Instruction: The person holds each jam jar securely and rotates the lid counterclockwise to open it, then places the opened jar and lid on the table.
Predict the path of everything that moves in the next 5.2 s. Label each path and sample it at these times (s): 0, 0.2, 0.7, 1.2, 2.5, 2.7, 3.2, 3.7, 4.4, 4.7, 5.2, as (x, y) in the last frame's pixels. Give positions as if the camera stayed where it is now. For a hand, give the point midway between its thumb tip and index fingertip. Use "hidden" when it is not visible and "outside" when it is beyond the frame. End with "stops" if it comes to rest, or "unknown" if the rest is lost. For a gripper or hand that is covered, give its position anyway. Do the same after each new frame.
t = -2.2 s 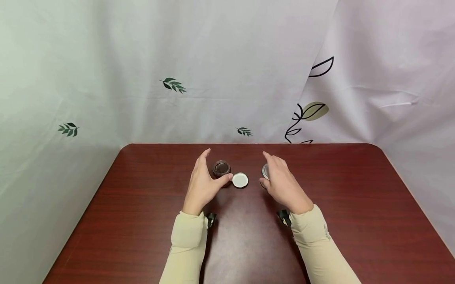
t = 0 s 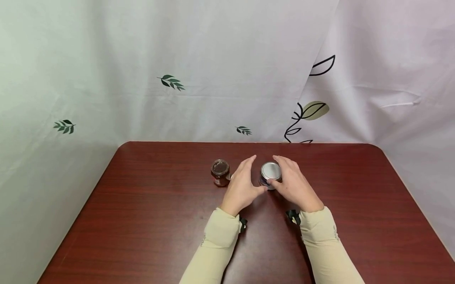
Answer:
left hand: (259, 172) (260, 173) (261, 176) (264, 177) (265, 176) (265, 175) (266, 173) (266, 172) stops

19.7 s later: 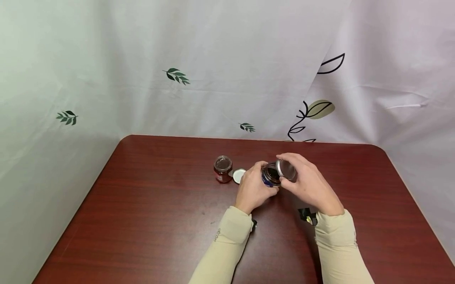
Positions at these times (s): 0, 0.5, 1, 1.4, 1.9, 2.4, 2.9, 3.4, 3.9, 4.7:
silver metal jar lid: (286, 169) (291, 167) (295, 167) (296, 168) (296, 169) (294, 170) (294, 171) (295, 172) (295, 173) (292, 175)
right hand: (280, 169) (285, 166) (290, 167) (293, 167) (294, 169) (292, 170) (291, 171) (293, 172) stops

